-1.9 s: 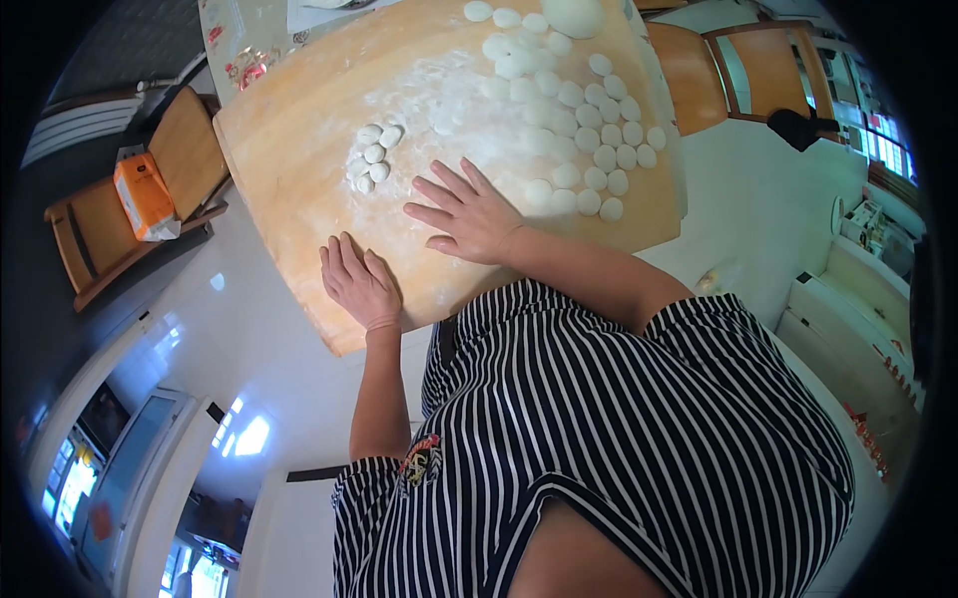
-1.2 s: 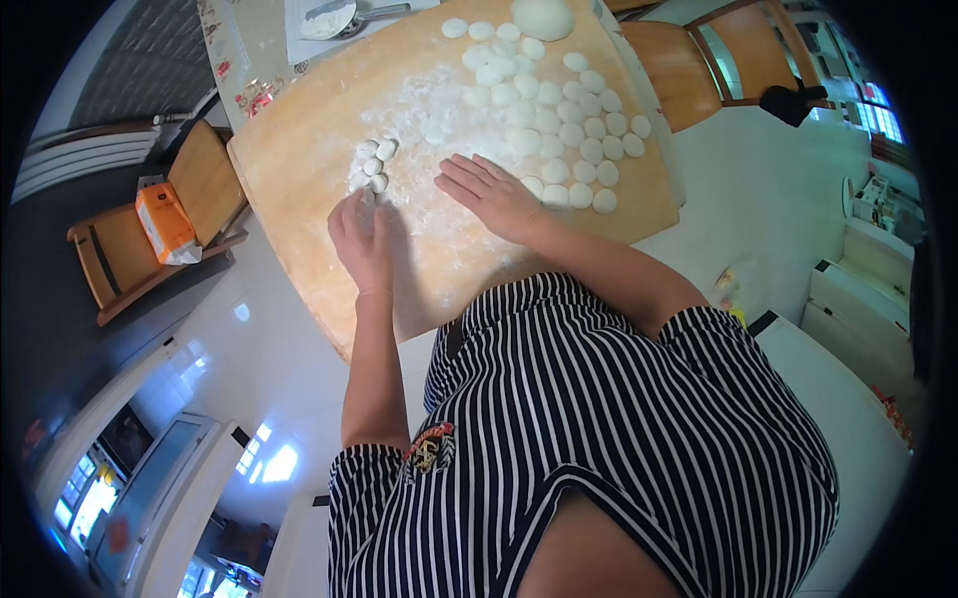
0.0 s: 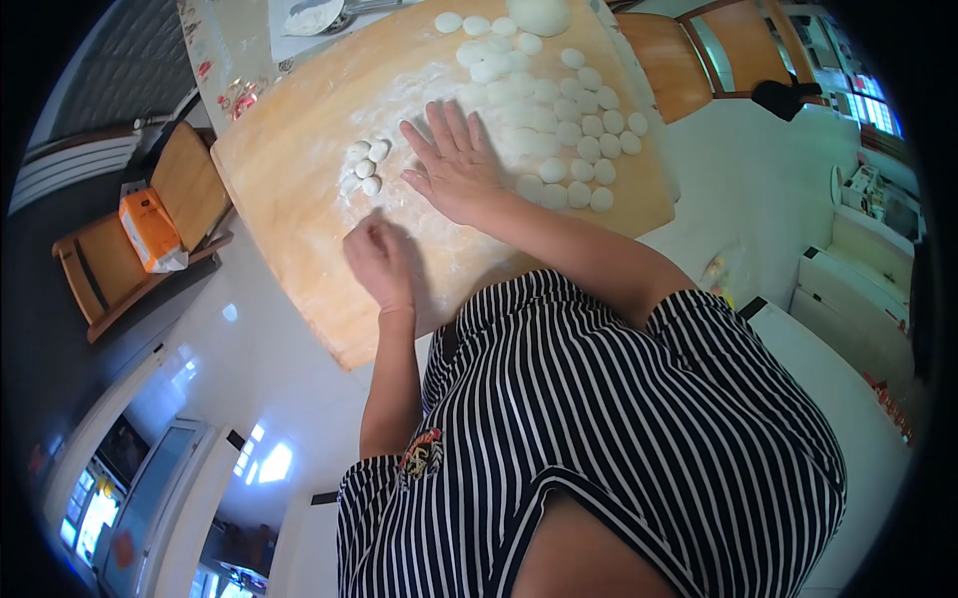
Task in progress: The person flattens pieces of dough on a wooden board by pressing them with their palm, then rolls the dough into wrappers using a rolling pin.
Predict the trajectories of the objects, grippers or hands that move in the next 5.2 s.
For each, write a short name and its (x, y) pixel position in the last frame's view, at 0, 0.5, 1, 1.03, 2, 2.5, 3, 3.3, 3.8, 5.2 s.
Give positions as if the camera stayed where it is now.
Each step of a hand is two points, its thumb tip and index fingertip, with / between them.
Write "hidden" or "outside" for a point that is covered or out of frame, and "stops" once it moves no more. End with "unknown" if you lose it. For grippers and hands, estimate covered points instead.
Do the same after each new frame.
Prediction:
small white dough piece: (379, 149) (379, 149) (379, 149) (379, 149) (409, 88) hidden hidden hidden hidden hidden
small white dough piece: (371, 185) (371, 185) (371, 185) (371, 185) (371, 185) (371, 185) (371, 185) (348, 199) (392, 182) hidden
left hand: (391, 227)/(380, 214) (360, 238)/(352, 226) (385, 174)/(370, 144) (379, 171)/(365, 141) (414, 95)/(407, 78) (403, 200)/(376, 176) (388, 224)/(366, 198) (385, 222)/(362, 198) (398, 177)/(391, 161) (359, 230)/(333, 213)
right hand: (406, 172)/(408, 123) (402, 186)/(396, 138) (472, 167)/(460, 135) (480, 169)/(465, 138) (558, 156)/(542, 136) (459, 119)/(458, 85) (412, 174)/(393, 133) (415, 163)/(397, 131) (536, 169)/(519, 144) (402, 186)/(384, 149)

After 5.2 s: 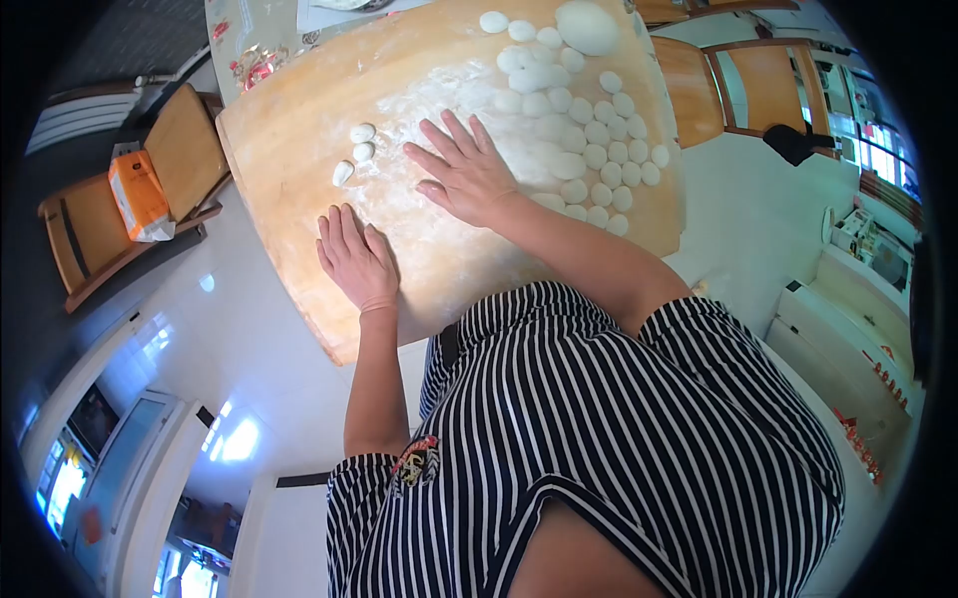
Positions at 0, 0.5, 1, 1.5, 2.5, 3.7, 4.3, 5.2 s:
small white dough piece: (362, 151) (364, 150) (458, 199) hidden hidden hidden hidden hidden
small white dough piece: (362, 133) (362, 133) (362, 133) (362, 133) (402, 105) hidden hidden hidden
small white dough piece: (343, 172) (343, 172) (343, 172) (343, 172) (343, 172) (343, 172) (341, 175) (452, 229)
left hand: (370, 226)/(343, 206) (373, 163)/(363, 136) (455, 203)/(439, 186) (346, 226)/(324, 209) (405, 112)/(405, 94) (364, 227)/(356, 206) (343, 195)/(326, 187) (438, 224)/(448, 216)
right hand: (422, 187)/(408, 146) (547, 184)/(529, 152) (549, 193)/(540, 165) (407, 207)/(394, 161) (531, 227)/(509, 202) (422, 164)/(408, 124) (513, 159)/(491, 136) (452, 248)/(436, 216)

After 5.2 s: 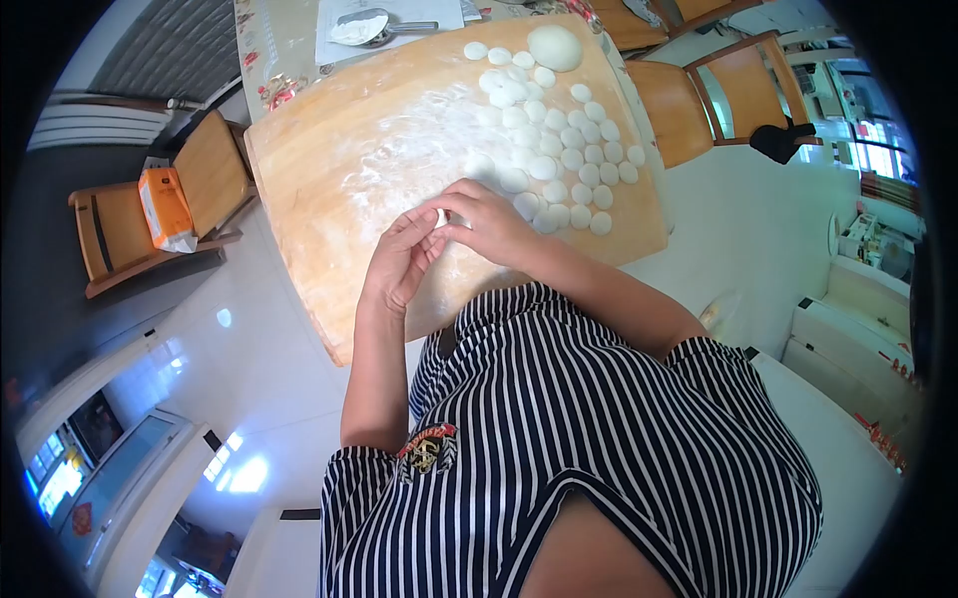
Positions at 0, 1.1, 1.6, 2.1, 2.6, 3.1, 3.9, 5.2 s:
small white dough piece: (442, 218) (435, 227) (445, 224) (427, 167) hidden hidden (450, 183) (450, 183)
left hand: (428, 210)/(438, 207) (428, 223)/(425, 204) (438, 226)/(435, 208) (429, 159)/(418, 154) (476, 142)/(449, 107) (484, 160)/(451, 115) (478, 147)/(471, 106) (345, 278)/(329, 249)
right hand: (441, 232)/(426, 204) (442, 249)/(415, 219) (444, 240)/(429, 209) (511, 179)/(507, 160) (532, 150)/(527, 137) (529, 157)/(521, 141) (581, 220)/(576, 205) (388, 262)/(371, 236)

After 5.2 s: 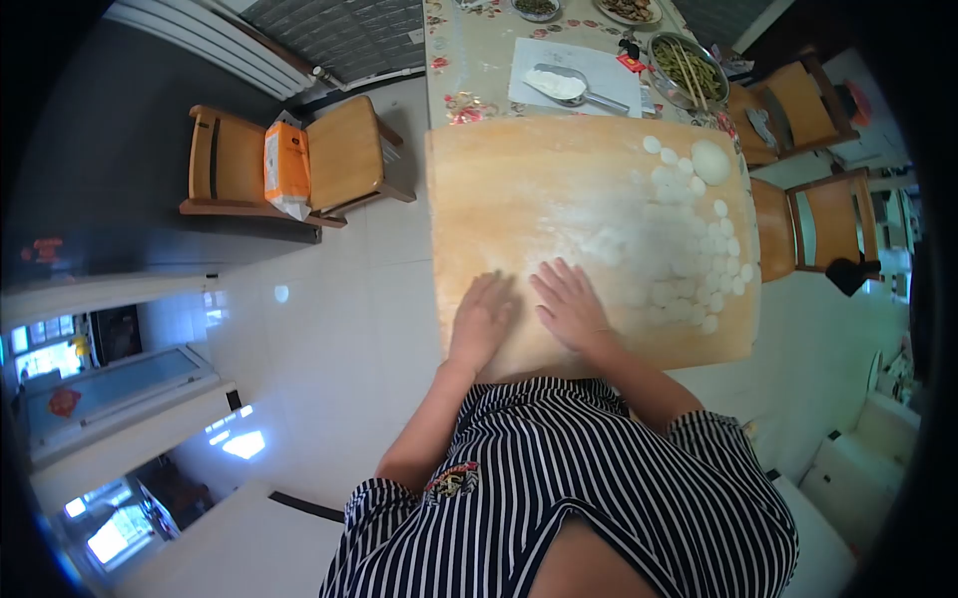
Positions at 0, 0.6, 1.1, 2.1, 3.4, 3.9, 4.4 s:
metal rolling pin: hidden hidden outside outside hidden (533, 180) (525, 305)
left hand: (507, 307)/(499, 275) (351, 321)/(356, 307) (315, 186)/(328, 177) outside outside (496, 168)/(501, 168) (507, 274)/(527, 273)
right hand: (542, 306)/(535, 277) (545, 307)/(534, 280) (502, 287)/(531, 276) (495, 272)/(522, 265) (418, 207)/(434, 205) (390, 293)/(405, 290) (364, 390)/(378, 391)

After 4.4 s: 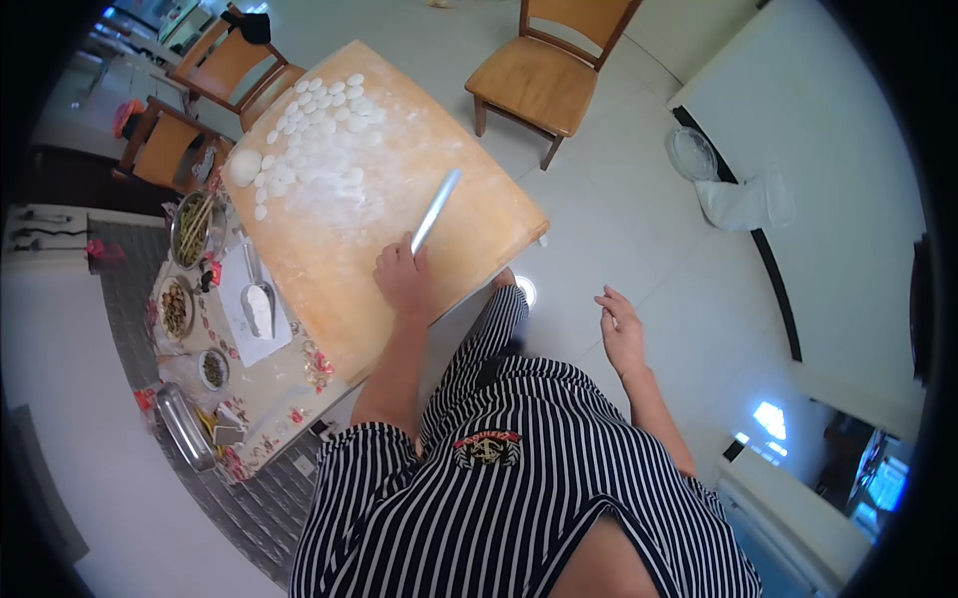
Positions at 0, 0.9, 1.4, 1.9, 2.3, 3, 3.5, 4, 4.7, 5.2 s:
metal rolling pin: (431, 217) (443, 167) (436, 149) (416, 170) (409, 179) (407, 182) (415, 176) (417, 176) (421, 164) (413, 136)
small white dough piece: (355, 175) (355, 175) (355, 175) (355, 175) (355, 175) (355, 175) (355, 175) (355, 175) (354, 186) (402, 171)
left hand: (421, 250)/(408, 234) (447, 204)/(429, 193) (448, 188)/(427, 182) (417, 209)/(394, 218) (416, 215)/(398, 224) (418, 217)/(400, 226) (421, 218)/(400, 226) (419, 219)/(397, 227) (354, 185)/(345, 195) (404, 173)/(394, 171)
right hand: (606, 312)/(599, 298) (512, 141)/(497, 146) (455, 154)/(438, 158) (284, 213)/(279, 219) (265, 320)/(268, 327) (255, 307)/(257, 312) (382, 170)/(373, 185) (374, 140)/(365, 149) (430, 142)/(416, 151) (424, 124)/(404, 130)

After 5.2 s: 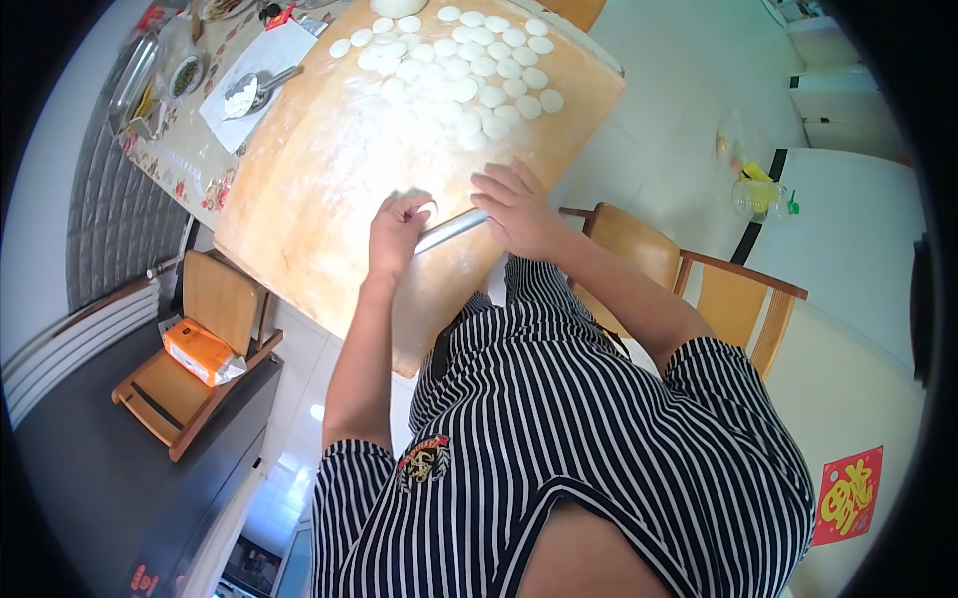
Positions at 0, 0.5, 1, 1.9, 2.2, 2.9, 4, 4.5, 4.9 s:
metal rolling pin: (461, 224) (462, 221) (459, 190) (459, 229) (457, 226) (451, 223) (469, 248) (453, 236) (449, 213)
small white dough piece: (427, 209) (434, 201) (433, 217) (429, 222) (426, 229) (418, 228) (416, 245) (412, 245) (420, 247)
left hand: (424, 214)/(425, 199) (426, 204)/(427, 190) (421, 201)/(427, 195) (414, 217)/(415, 207) (419, 223)/(413, 224) (416, 226)/(409, 222) (404, 248)/(395, 248) (401, 239)/(389, 237) (410, 231)/(397, 235)
right hand: (489, 222)/(475, 199) (475, 205)/(476, 163) (427, 148)/(406, 114) (447, 209)/(439, 169) (439, 206)/(429, 168) (428, 206)/(412, 168) (466, 262)/(457, 220) (437, 230)/(428, 187) (403, 201)/(393, 161)

